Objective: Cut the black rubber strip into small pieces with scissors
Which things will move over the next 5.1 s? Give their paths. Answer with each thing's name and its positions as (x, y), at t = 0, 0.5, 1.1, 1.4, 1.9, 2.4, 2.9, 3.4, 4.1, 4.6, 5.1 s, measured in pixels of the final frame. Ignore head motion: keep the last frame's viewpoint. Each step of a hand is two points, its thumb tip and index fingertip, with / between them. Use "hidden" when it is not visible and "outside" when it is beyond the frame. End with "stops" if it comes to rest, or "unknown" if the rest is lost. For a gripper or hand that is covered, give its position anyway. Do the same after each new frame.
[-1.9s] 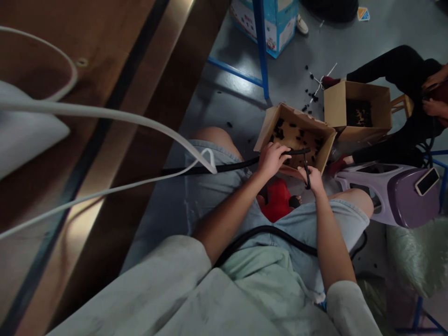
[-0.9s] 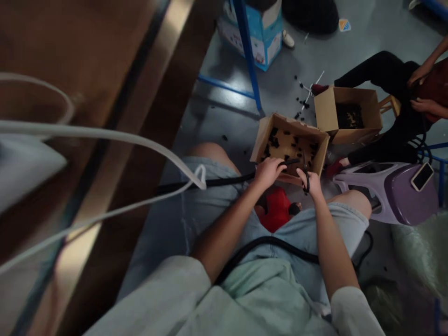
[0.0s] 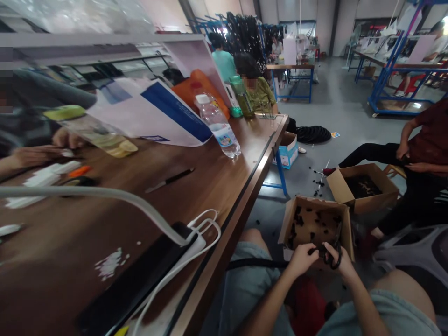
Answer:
black rubber strip: (267, 264) (268, 265) (270, 265) (270, 266) (262, 271) (262, 270) (261, 270) (256, 269) (266, 240) (277, 234) (275, 227)
black-handled scissors: (332, 252) (332, 252) (333, 250) (328, 250) (324, 264) (325, 267) (340, 271) (344, 264) (338, 291) (337, 284) (333, 288)
left hand: (317, 252)/(318, 257) (316, 246)/(314, 258) (315, 242)/(317, 260) (316, 252)/(316, 253) (307, 254)/(306, 253) (302, 245)/(303, 249) (304, 249)/(307, 244) (299, 245)/(304, 238) (299, 252)/(306, 239) (312, 249)/(312, 250) (312, 246)/(307, 253)
right hand: (325, 243)/(325, 249) (324, 245)/(327, 250) (325, 247)/(325, 246) (322, 245)/(324, 248) (320, 271)/(325, 269) (317, 273)/(325, 270) (324, 263)/(331, 268) (346, 274)/(348, 263) (331, 300)/(337, 306) (332, 287)/(335, 305) (326, 285)/(329, 306)

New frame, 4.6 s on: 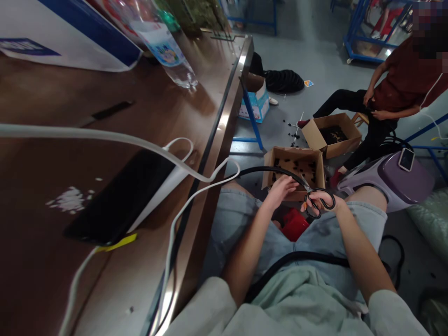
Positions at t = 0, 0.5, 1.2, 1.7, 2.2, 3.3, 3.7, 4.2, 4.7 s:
black rubber strip: (259, 169) (256, 163) (258, 166) (258, 164) stops
left hand: (292, 176)/(292, 178) (292, 174)/(288, 181) (292, 174)/(290, 176) (292, 179)/(290, 175) (294, 179)/(292, 175) (299, 183)/(294, 182) (297, 182)/(294, 179) (299, 189)/(295, 188) (299, 186)/(295, 186)
right hand: (308, 196)/(310, 206) (304, 196)/(306, 208) (306, 187)/(306, 206) (303, 192)/(305, 208) unknown

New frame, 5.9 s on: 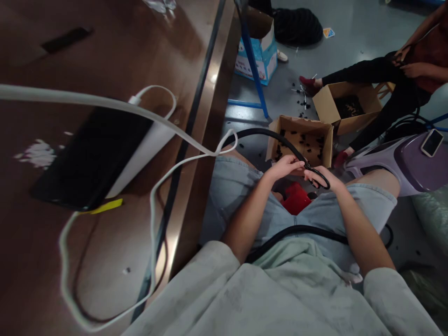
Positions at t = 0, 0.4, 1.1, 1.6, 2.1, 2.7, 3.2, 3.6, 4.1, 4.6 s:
left hand: (306, 164)/(305, 165) (304, 157)/(306, 155) (306, 162)/(307, 160) (304, 158)/(306, 155) (293, 149)/(295, 143) (297, 153)/(296, 145) (297, 155)/(298, 146) (299, 157)/(301, 149) (299, 156)/(300, 147) (301, 161)/(303, 153)
right hand: (303, 171)/(307, 181) (302, 172)/(309, 180) (304, 173)/(309, 181) (304, 171)/(309, 180) (311, 165)/(307, 182) (305, 168)/(309, 180) stops

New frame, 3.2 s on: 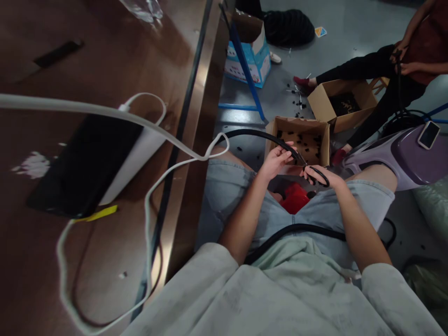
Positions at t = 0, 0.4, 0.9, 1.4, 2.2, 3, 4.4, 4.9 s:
left hand: (292, 154)/(293, 145) (295, 156)/(296, 148) (294, 155)/(295, 146) (297, 160)/(299, 152) (297, 157)/(299, 152) (301, 164)/(303, 161) (290, 150)/(290, 147) (303, 160)/(298, 162)

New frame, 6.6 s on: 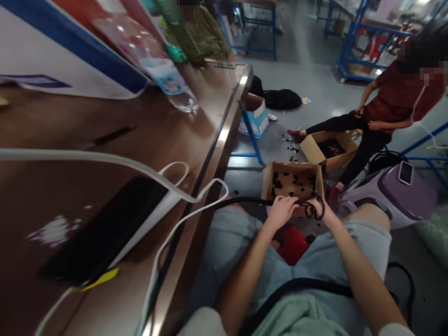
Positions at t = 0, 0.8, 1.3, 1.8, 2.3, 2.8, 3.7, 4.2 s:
black rubber strip: (253, 200) (246, 195) (253, 193) (257, 193) (257, 193) (264, 191) (255, 176) (257, 177)
black-handled scissors: (314, 203) (317, 211) (319, 218) (320, 220) (320, 218) (318, 214) (310, 217) (312, 217)
left hand: (296, 205)/(298, 201) (284, 198)/(287, 196) (291, 203)/(294, 202) (296, 208)/(300, 209) (296, 206)/(298, 200) (296, 208)/(296, 209) (285, 192)/(283, 182) (284, 193)/(284, 184)
right hand: (306, 198)/(304, 206) (311, 213)/(314, 222) (316, 222)/(320, 230) (315, 226)/(321, 233) (314, 224)/(321, 232) (314, 218)/(323, 230) (306, 219)/(311, 230) (303, 219)/(313, 225)

